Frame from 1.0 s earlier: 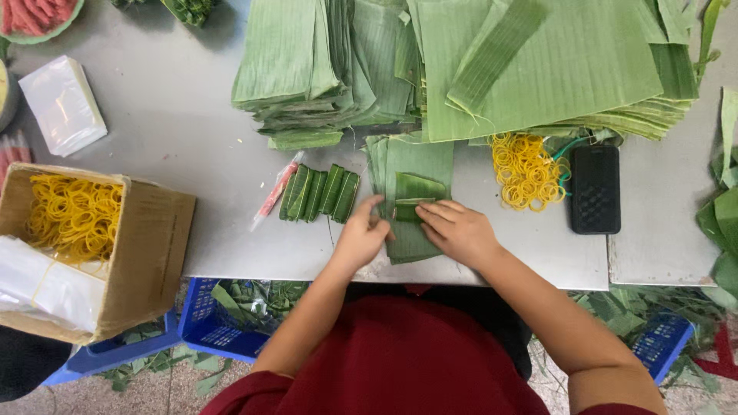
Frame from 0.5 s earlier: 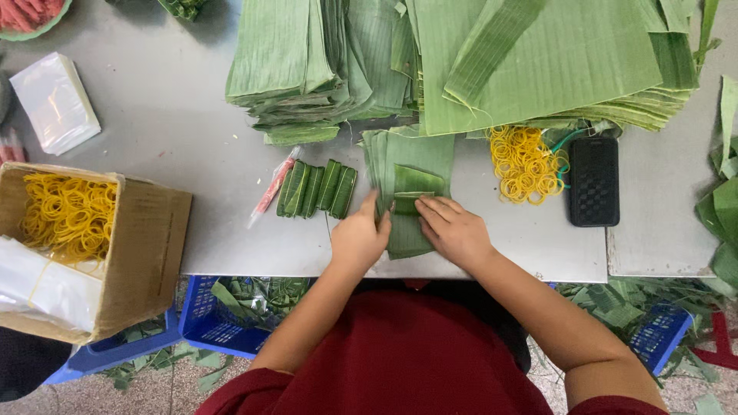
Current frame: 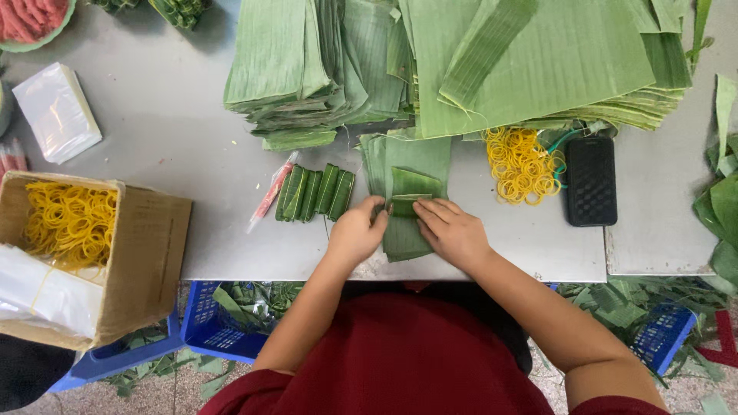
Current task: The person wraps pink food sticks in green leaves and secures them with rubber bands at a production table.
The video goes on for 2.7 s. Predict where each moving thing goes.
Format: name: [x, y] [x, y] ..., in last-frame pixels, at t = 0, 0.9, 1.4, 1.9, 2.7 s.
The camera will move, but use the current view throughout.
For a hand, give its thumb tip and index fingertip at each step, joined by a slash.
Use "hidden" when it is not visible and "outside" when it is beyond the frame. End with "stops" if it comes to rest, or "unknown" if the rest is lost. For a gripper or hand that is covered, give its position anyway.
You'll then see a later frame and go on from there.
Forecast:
green leaf-wrapped roll: [408, 205] [423, 198] [413, 197] [413, 178] [343, 200]
dark green banana leaf piece: [406, 236] [406, 236] [406, 236] [406, 236] [425, 204]
left hand: [386, 214]/[382, 201] [415, 203]/[411, 194] [413, 210]/[412, 191] [411, 187]/[409, 171] [445, 209]/[446, 182]
right hand: [421, 223]/[415, 205] [429, 206]/[430, 192] [424, 208]/[426, 190] [425, 188]/[424, 169] [460, 181]/[447, 157]

